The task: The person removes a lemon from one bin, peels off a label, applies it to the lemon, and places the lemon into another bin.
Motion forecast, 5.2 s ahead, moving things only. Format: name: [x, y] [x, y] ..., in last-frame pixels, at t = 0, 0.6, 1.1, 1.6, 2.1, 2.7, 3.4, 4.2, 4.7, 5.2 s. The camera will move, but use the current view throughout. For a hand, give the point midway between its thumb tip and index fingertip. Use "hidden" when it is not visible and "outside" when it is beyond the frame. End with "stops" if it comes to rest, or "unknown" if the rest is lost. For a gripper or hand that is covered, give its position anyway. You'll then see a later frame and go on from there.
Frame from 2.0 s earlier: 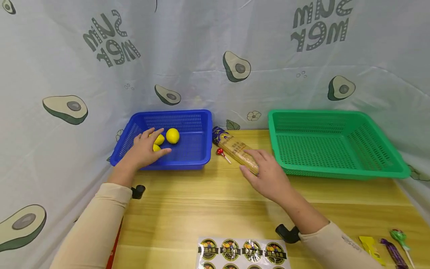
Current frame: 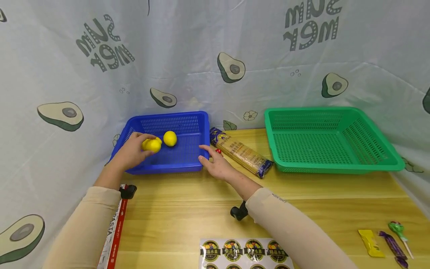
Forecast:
yellow lemon: [153, 146] [159, 174] [199, 206] [235, 208] [241, 203] [246, 196] stops
white sheet of round stickers: [245, 257] [245, 257] [245, 257] [245, 257] [245, 257] [237, 245] [236, 243] stops
round black and gold sticker: [277, 251] [277, 251] [277, 251] [277, 251] [277, 251] [277, 251] [268, 229] [267, 227] [266, 225] [264, 216]
left hand: [161, 145] [168, 177] [210, 208] [245, 210] [251, 204] [247, 233] [252, 242] stops
right hand: [206, 152] [206, 152] [224, 149] [271, 182] [280, 246] [270, 235] [270, 228] [270, 230] [271, 229] [275, 222]

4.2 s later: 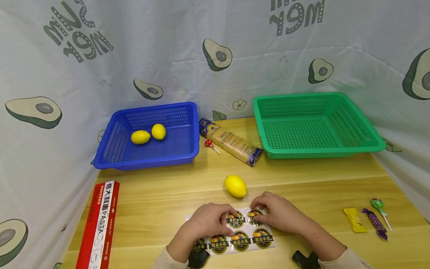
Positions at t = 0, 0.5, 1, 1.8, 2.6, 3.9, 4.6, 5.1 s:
yellow lemon: [236, 186] [236, 186] [236, 186] [236, 186] [236, 186] [236, 186] [237, 188] [229, 178]
round black and gold sticker: [255, 217] [254, 215] [250, 208] [237, 190] [232, 177] [233, 181] [234, 182] [229, 177]
left hand: [244, 228] [244, 227] [244, 227] [240, 196] [237, 187] [238, 191] [238, 190] [235, 176]
right hand: [261, 216] [262, 216] [266, 209] [255, 193] [249, 176] [249, 180] [249, 181] [244, 170]

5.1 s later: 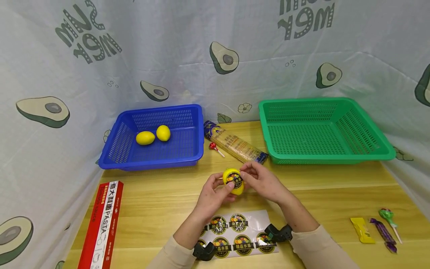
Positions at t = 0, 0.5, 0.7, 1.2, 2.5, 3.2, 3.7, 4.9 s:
right hand: [248, 174] [239, 178] [240, 177] [244, 173] [241, 175] [235, 177] [236, 178] [274, 172]

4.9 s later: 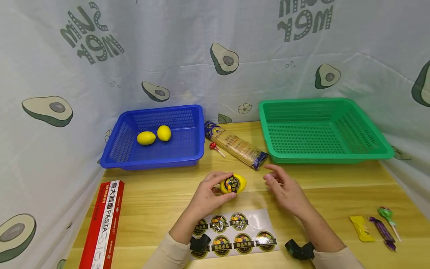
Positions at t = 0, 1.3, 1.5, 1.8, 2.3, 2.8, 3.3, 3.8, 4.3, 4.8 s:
yellow lemon: [233, 184] [266, 151] [285, 140] [299, 143] [297, 147] [288, 151] stops
round black and gold sticker: [232, 184] [267, 151] [286, 139] [302, 142] [301, 146] [295, 149] [287, 152] stops
left hand: [243, 186] [277, 150] [295, 141] [310, 144] [309, 147] [304, 145] [241, 160] [182, 136] [174, 129] [177, 134]
right hand: [274, 171] [332, 155] [334, 156] [333, 156] [333, 155] [333, 155] [281, 162] [217, 153] [202, 146] [203, 147]

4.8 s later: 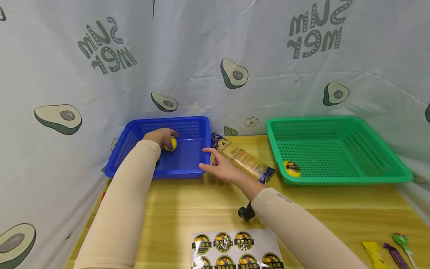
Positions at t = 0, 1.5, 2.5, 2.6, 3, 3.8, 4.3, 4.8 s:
yellow lemon: [171, 144] [192, 192] [236, 206] [238, 206] stops
left hand: [182, 144] [206, 192] [245, 204] [245, 203] [247, 203] [237, 227] [238, 243] [238, 243]
right hand: [208, 158] [217, 151] [251, 235] [251, 239] [251, 241] [252, 239] [251, 239] [254, 234]

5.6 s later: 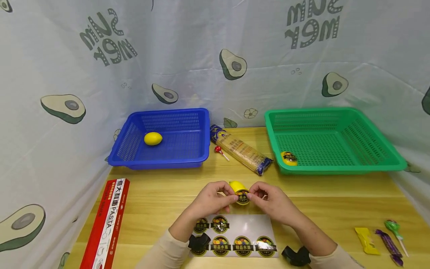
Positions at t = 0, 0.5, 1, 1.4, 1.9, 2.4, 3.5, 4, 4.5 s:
round black and gold sticker: [243, 197] [238, 184] [238, 186] [238, 187] [238, 187] [237, 189] [236, 185] [231, 190] [232, 196]
left hand: [245, 200] [240, 190] [240, 192] [240, 193] [240, 194] [239, 191] [246, 184] [246, 182] [242, 179]
right hand: [256, 198] [251, 180] [250, 182] [249, 182] [248, 183] [247, 185] [242, 182] [244, 186] [243, 188]

